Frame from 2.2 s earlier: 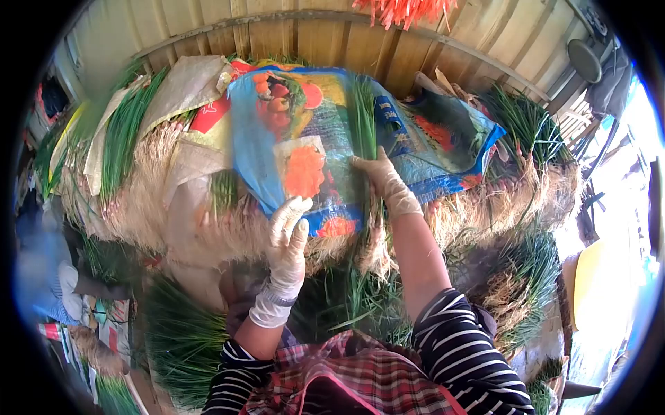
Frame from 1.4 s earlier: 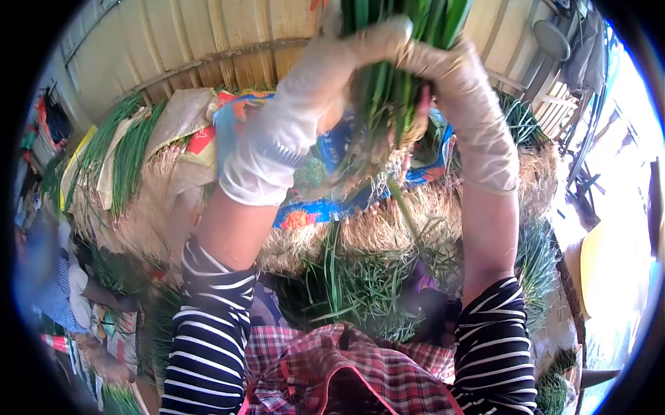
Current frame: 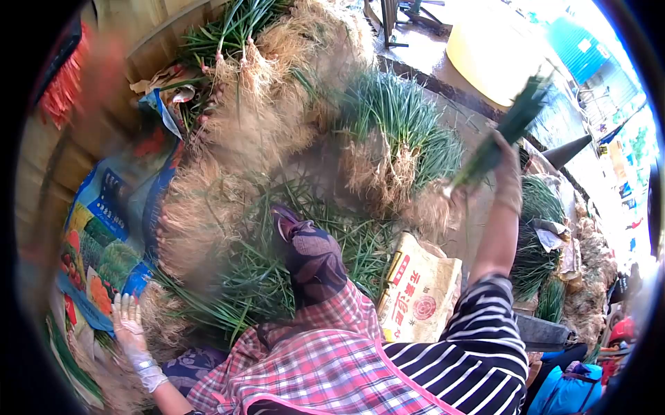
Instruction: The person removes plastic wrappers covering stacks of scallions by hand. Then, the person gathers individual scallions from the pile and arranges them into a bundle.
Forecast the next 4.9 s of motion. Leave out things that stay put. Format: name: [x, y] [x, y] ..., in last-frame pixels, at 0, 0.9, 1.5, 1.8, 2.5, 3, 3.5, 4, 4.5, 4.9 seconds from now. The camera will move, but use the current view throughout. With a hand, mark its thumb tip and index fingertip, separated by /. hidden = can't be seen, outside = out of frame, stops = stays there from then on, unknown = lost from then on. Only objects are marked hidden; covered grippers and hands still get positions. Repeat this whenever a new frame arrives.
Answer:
blue printed plastic sack: [109, 223] [133, 209] [105, 211] [315, 144] [415, 278] hidden hidden hidden hidden hidden
white woven sack wrapper: hidden hidden hidden hidden hidden [80, 236] [80, 234] [92, 208] [77, 210] [45, 270]
yellow and brown sack wrapper with black stripe: hidden hidden hidden [78, 282] [78, 282] [78, 282] [69, 261] [60, 303] [66, 303] [57, 287]
left hand: [111, 311]/[118, 294] [111, 310]/[113, 309] [102, 255]/[96, 235] [125, 276]/[111, 254] [163, 289]/[156, 272] [160, 329]/[152, 321] [96, 278]/[87, 272] [71, 340]/[72, 327] [71, 333]/[70, 322] [115, 256]/[101, 244]
right hand: [496, 135]/[499, 128] [163, 129]/[171, 113] [107, 231]/[106, 221] [446, 190]/[442, 188] [389, 317]/[387, 310] [181, 239]/[172, 225] [125, 247]/[124, 238] [101, 192]/[110, 183] [79, 172]/[77, 170] [78, 280]/[71, 271]

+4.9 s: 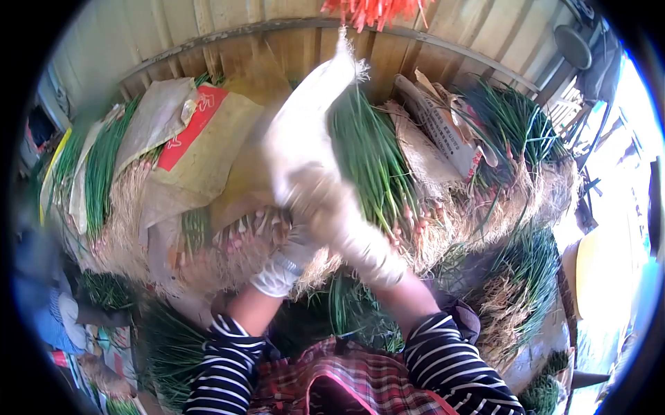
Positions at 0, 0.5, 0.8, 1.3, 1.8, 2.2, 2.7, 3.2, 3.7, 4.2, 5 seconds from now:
white woven sack wrapper: [306, 130] [348, 163] [378, 158] [372, 146] [372, 146] [372, 146] [372, 146] [372, 146] [372, 146] hidden hidden
yellow and brown sack wrapper with black stripe: [249, 156] [249, 156] [245, 131] [176, 150] [268, 129] [267, 129] [269, 124] [258, 121] [210, 143] [335, 154] [271, 180]
large stack of scallions: [260, 233] [260, 233] [260, 233] [260, 233] [260, 233] [260, 233] [260, 233] [286, 188] [301, 187] [386, 164] [386, 163]
left hand: [340, 210]/[327, 176] [381, 216]/[378, 179] [215, 185]/[210, 191] [161, 195]/[163, 187] [295, 206]/[264, 161] [273, 191]/[259, 166] [273, 187]/[257, 164] [233, 180]/[234, 171] [156, 191]/[188, 141] [345, 226]/[353, 204] [317, 312]/[333, 310]
right hand: [297, 192]/[294, 168] [322, 251]/[304, 209] [365, 188]/[358, 181] [323, 151]/[318, 147] [323, 145]/[324, 143] [341, 84]/[336, 97] [347, 178]/[351, 177] [336, 173]/[337, 170] [407, 132]/[395, 132] [428, 139]/[433, 127] [379, 283]/[370, 264]

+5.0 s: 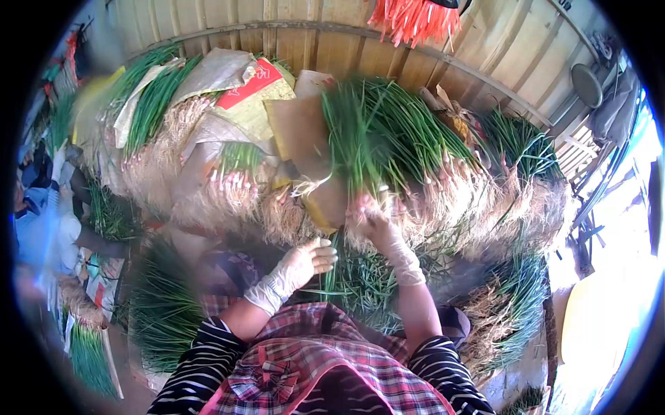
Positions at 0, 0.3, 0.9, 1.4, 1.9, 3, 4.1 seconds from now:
fan-shaped scallion bundle: hidden hidden [313, 182] [294, 171] [282, 167] [319, 164] [288, 164]
left hand: [314, 238]/[328, 244] [296, 244]/[305, 243] [315, 201]/[320, 205] [286, 189]/[288, 189] [287, 193]/[295, 189] [316, 184]/[327, 190] [290, 198]/[299, 185]
right hand: [372, 227]/[367, 209] [386, 207]/[384, 199] [311, 238]/[311, 228] [333, 167]/[337, 168] [306, 181]/[305, 170] [342, 190]/[343, 181] [322, 181]/[320, 173]

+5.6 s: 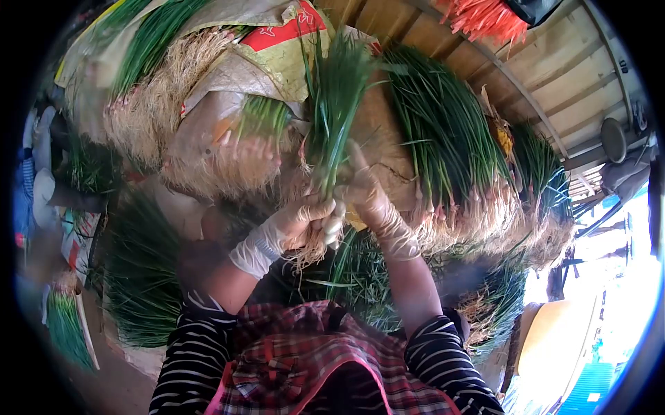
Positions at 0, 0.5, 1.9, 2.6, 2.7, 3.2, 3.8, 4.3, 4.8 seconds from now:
fan-shaped scallion bundle: [330, 150] [298, 148] [297, 151] [296, 155] [303, 149] [312, 148] [270, 145] [243, 144] [289, 146]
left hand: [332, 200]/[341, 214] [306, 185]/[321, 185] [306, 198]/[307, 190] [314, 204]/[314, 201] [324, 200]/[322, 197] [327, 200]/[315, 199] [277, 203]/[273, 197] [255, 181]/[271, 160] [302, 201]/[299, 201]
right hand: [338, 191]/[346, 140] [367, 239]/[377, 232] [386, 151]/[386, 144] [364, 179]/[366, 172] [360, 164]/[363, 158] [371, 166]/[368, 151] [350, 208]/[352, 204] [340, 189]/[339, 185] [297, 176]/[300, 172]

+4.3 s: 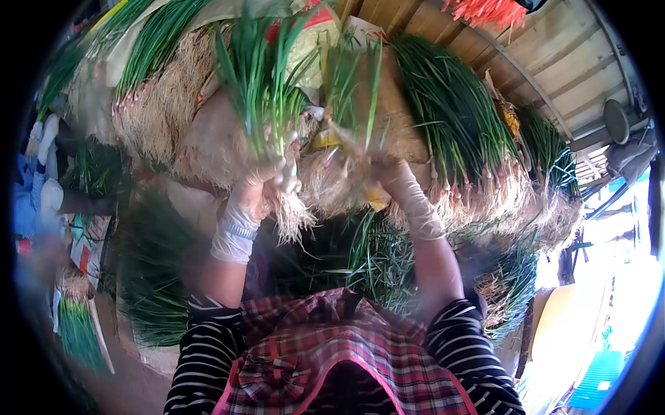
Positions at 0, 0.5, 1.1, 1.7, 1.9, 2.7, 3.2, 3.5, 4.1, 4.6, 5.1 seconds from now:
fan-shaped scallion bundle: [268, 124] [311, 127] [354, 148] [346, 142] [351, 142] [353, 154] [353, 148] [365, 154] [348, 144] [336, 131] [343, 135]
left hand: [283, 159]/[296, 141] [327, 179]/[324, 180] [379, 197]/[380, 196] [364, 201]/[360, 192] [362, 197]/[357, 187] [364, 209]/[373, 202] [374, 202]/[383, 189] [389, 197]/[385, 200] [368, 200]/[367, 199] [364, 204]/[361, 175] [370, 190]/[374, 175]
right hand: [361, 169]/[359, 165] [320, 156]/[322, 153] [400, 206]/[404, 200] [368, 173]/[387, 144] [371, 171]/[381, 144] [379, 198]/[379, 170] [441, 196]/[443, 190] [389, 207]/[382, 201] [368, 179]/[370, 171] [386, 195]/[395, 179] [420, 195]/[425, 195]

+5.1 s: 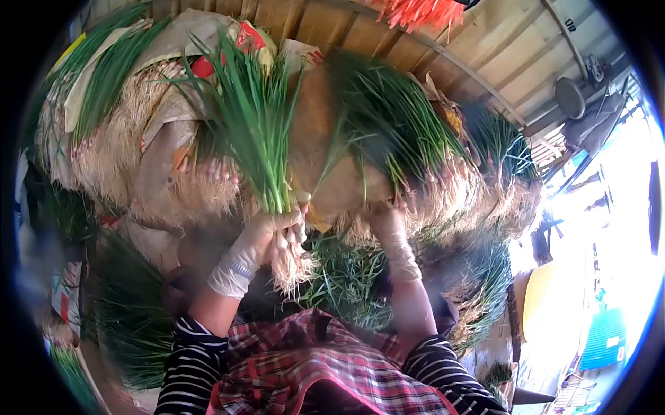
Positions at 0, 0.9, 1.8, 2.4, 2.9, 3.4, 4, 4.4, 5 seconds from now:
fan-shaped scallion bundle: [267, 166] [207, 168] [236, 176] [274, 166] [243, 170] [281, 187] [285, 186] [276, 184] [272, 181]
left hand: [299, 216]/[304, 199] [237, 219]/[237, 192] [270, 211]/[275, 198] [307, 210]/[312, 210] [265, 203]/[283, 190] [315, 233]/[317, 225] [296, 240]/[309, 236] [295, 236]/[301, 233] [300, 240]/[299, 227]
right hand: [362, 210]/[369, 209] [405, 187]/[411, 178] [370, 186]/[376, 185] [349, 188]/[340, 165] [338, 240]/[336, 238] [383, 202]/[384, 199] [317, 224]/[322, 179] [303, 230]/[301, 214] [305, 224]/[305, 205]

